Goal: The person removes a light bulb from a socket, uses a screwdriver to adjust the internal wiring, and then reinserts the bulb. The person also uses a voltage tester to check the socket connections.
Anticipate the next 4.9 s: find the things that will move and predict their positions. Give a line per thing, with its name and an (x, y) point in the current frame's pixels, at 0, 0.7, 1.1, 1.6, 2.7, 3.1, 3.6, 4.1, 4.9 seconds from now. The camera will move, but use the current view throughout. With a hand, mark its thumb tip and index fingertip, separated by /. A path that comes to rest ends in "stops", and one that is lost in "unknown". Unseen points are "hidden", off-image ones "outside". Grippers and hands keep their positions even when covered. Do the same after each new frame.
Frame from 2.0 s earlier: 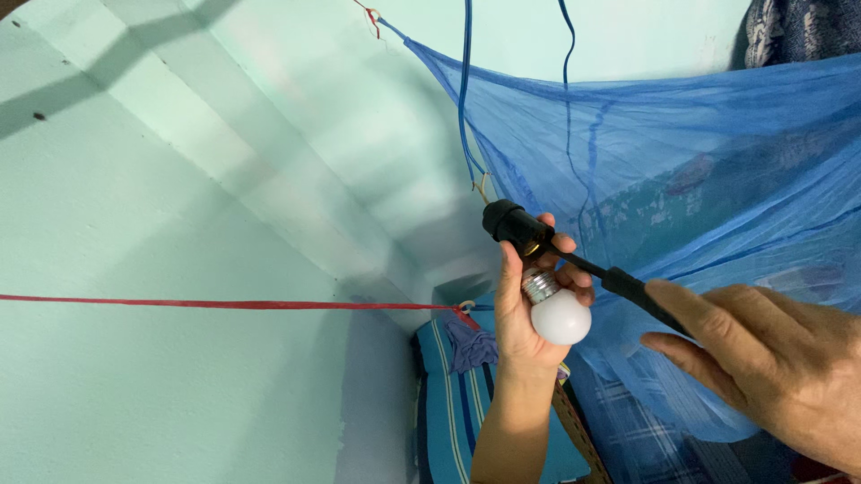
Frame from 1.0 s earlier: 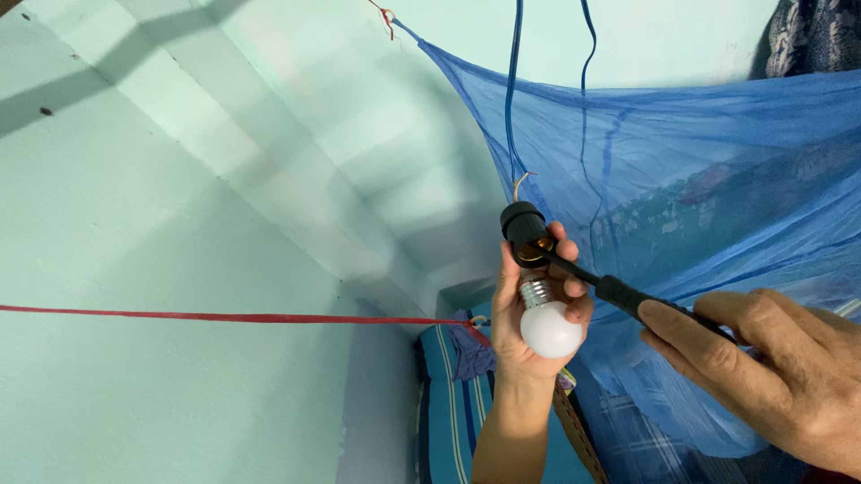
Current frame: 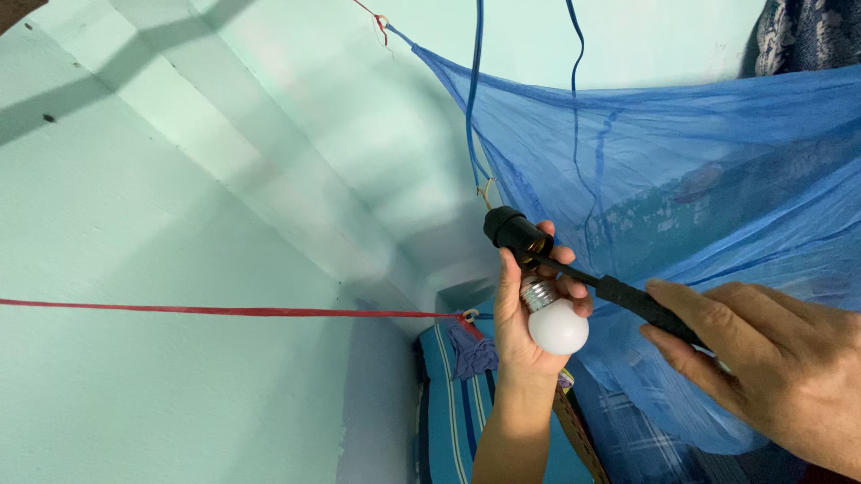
black bulb socket: (518, 235) (516, 236) (520, 235) (522, 233) (536, 238) (565, 238) (588, 250) (594, 253) (580, 241)
white light bulb: (554, 320) (552, 318) (559, 319) (563, 315) (574, 326) (581, 334) (608, 331) (609, 330) (589, 337)
black tester screwdriver: (632, 301) (639, 300) (636, 298) (644, 297) (673, 305) (718, 351) (776, 353) (757, 348) (693, 348)
left hand: (498, 255)/(543, 229) (493, 252)/(542, 236) (499, 251)/(548, 237) (503, 248)/(549, 235) (519, 254)/(567, 239) (532, 253)/(601, 247) (596, 274)/(599, 232) (602, 278)/(607, 244) (541, 247)/(601, 240)
right hand: (658, 341)/(668, 285) (660, 346)/(665, 301) (658, 350)/(658, 303) (701, 340)/(651, 309) (688, 339)/(695, 298) (740, 385)/(754, 350) (831, 381)/(814, 367) (805, 371)/(791, 359) (697, 386)/(740, 356)

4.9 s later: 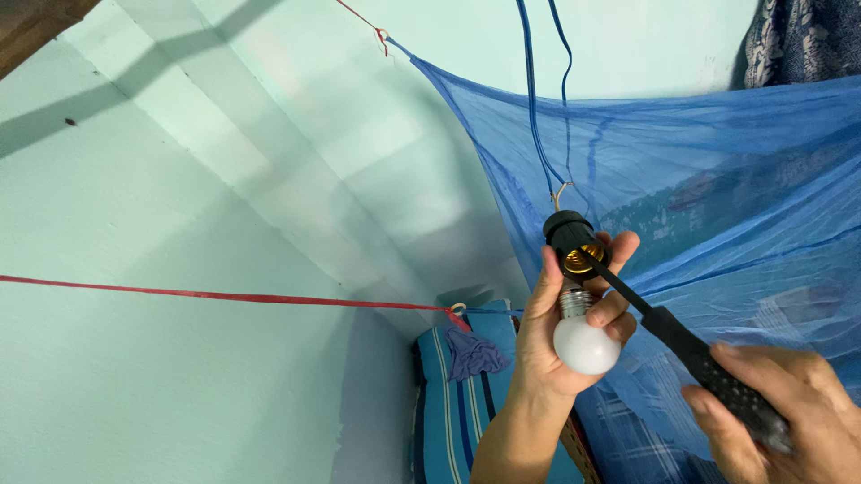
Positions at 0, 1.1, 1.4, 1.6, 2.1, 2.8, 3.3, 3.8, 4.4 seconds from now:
black bulb socket: (574, 245) (574, 244) (573, 243) (577, 248) (569, 260) (526, 254) (532, 256) (538, 258) (582, 276)
white light bulb: (585, 339) (586, 336) (590, 336) (600, 338) (598, 343) hidden hidden (568, 330) (621, 359)
black tester screwdriver: (686, 348) (696, 336) (689, 337) (693, 339) (704, 340) (694, 332) (688, 331) (682, 331) (699, 354)
left hand: (536, 251)/(595, 244) (537, 249)/(597, 238) (541, 251)/(597, 241) (554, 259)/(601, 248) (557, 279)/(585, 258) (511, 228)/(544, 205) (511, 233)/(539, 211) (533, 278)/(559, 256) (588, 298)/(604, 271)
right hand: (691, 385)/(732, 355) (696, 373)/(733, 338) (687, 373)/(724, 338) (692, 373)/(722, 347) (724, 372)/(743, 341) (709, 368)/(726, 349) (696, 359)/(687, 333) (700, 374)/(717, 346) (711, 381)/(729, 364)

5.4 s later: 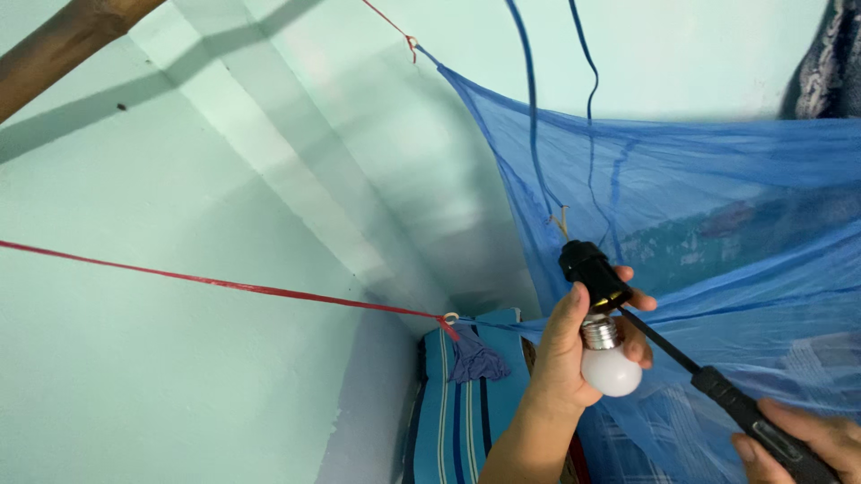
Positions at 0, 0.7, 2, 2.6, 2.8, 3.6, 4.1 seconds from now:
black bulb socket: (595, 276) (604, 268) (595, 262) (594, 265) (590, 268) (588, 272) (625, 268)
white light bulb: (609, 363) (611, 366) (614, 350) (602, 358) (598, 358) (604, 365) (632, 361)
black tester screwdriver: (733, 401) (727, 383) (705, 348) (710, 355) (704, 355) (698, 359) (749, 381)
left hand: (568, 288)/(617, 289) (563, 271)/(628, 283) (571, 271)/(617, 273) (553, 268)/(614, 277) (549, 270)/(611, 278) (552, 279)/(610, 283) (600, 279)/(646, 274)
right hand: (723, 427)/(749, 403) (714, 412)/(748, 389) (719, 393)/(721, 370) (717, 388)/(733, 358) (710, 385)/(726, 358) (705, 394)/(720, 366) (746, 421)/(781, 389)

